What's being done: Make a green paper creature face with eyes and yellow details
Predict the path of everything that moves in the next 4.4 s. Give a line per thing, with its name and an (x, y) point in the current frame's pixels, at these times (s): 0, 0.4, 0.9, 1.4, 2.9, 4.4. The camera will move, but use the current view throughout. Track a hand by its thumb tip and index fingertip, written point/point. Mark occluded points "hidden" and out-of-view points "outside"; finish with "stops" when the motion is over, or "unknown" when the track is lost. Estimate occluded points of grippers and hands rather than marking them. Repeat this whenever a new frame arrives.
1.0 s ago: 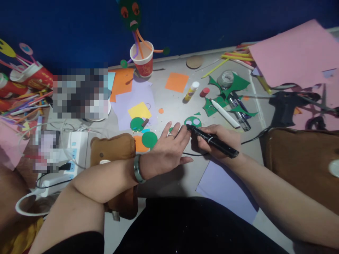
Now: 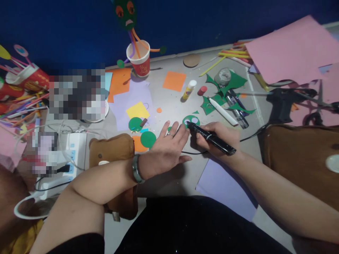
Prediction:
black marker pen: (211, 138) (213, 139) (220, 138) (220, 138) (223, 137) (213, 139)
right hand: (196, 134)/(200, 132) (197, 133)/(202, 132) (201, 133)/(208, 131) (201, 133)/(207, 131) (205, 131)/(213, 130) (196, 135)/(201, 133)

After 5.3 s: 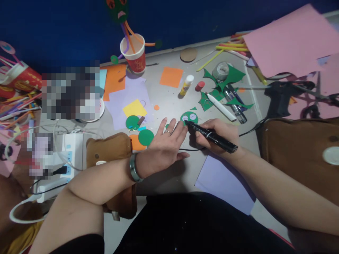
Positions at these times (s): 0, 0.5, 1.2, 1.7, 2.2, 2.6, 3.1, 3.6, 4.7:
black marker pen: (211, 135) (213, 136) (212, 134) (226, 131) stops
right hand: (193, 133)/(199, 130) (196, 131)/(201, 130) (195, 130)/(200, 128) (206, 126)/(213, 126) (203, 127)/(210, 125) stops

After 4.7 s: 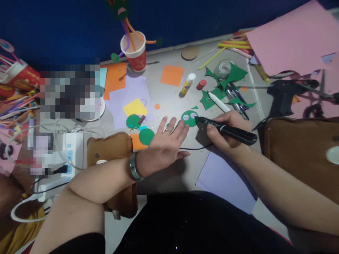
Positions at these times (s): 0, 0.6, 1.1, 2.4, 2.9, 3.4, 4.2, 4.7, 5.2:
black marker pen: (226, 130) (227, 129) (226, 129) hidden (223, 146) (217, 134) stops

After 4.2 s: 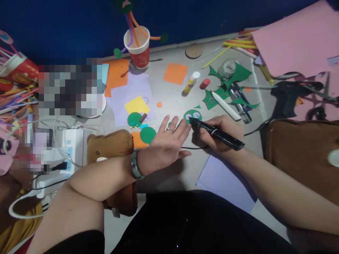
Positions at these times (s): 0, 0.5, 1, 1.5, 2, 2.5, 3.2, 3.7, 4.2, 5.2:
black marker pen: (217, 133) (218, 134) (218, 133) (218, 133) (218, 133) (220, 134) (219, 134) (228, 139) (227, 148) (217, 134)
right hand: (198, 129)/(204, 126) (198, 130)/(205, 126) (199, 129)/(205, 126) (199, 129)/(205, 126) (199, 130)/(205, 127) (200, 129)/(205, 126) (199, 130)/(205, 126) (203, 132)/(210, 129) (201, 144)/(210, 140) (198, 131)/(204, 126)

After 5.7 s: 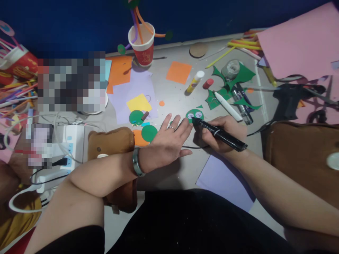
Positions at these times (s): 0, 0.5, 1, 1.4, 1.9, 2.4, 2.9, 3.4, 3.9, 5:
black marker pen: (220, 133) (257, 129) (236, 128) (232, 128) (236, 128) (233, 128) (245, 130) (235, 128) (247, 131) (222, 131)
right hand: (200, 130)/(207, 126) (227, 122)/(239, 117) (214, 124)/(222, 123) (213, 124)/(220, 123) (215, 123)/(223, 123) (213, 124)/(220, 123) (219, 124)/(228, 121) (214, 124)/(221, 122) (219, 125)/(228, 122) (201, 128)/(208, 124)

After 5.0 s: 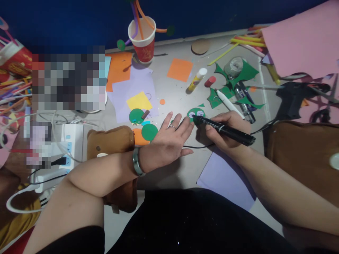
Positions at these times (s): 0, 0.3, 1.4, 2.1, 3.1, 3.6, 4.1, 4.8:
black marker pen: (224, 130) (224, 130) (230, 130) (226, 130) (246, 126) (235, 126) (226, 130) (225, 130)
right hand: (202, 127)/(210, 123) (202, 127)/(209, 123) (206, 126)/(213, 122) (205, 126)/(211, 122) (219, 120)/(227, 111) (208, 124)/(213, 119) (202, 128)/(208, 123) (201, 128)/(208, 124)

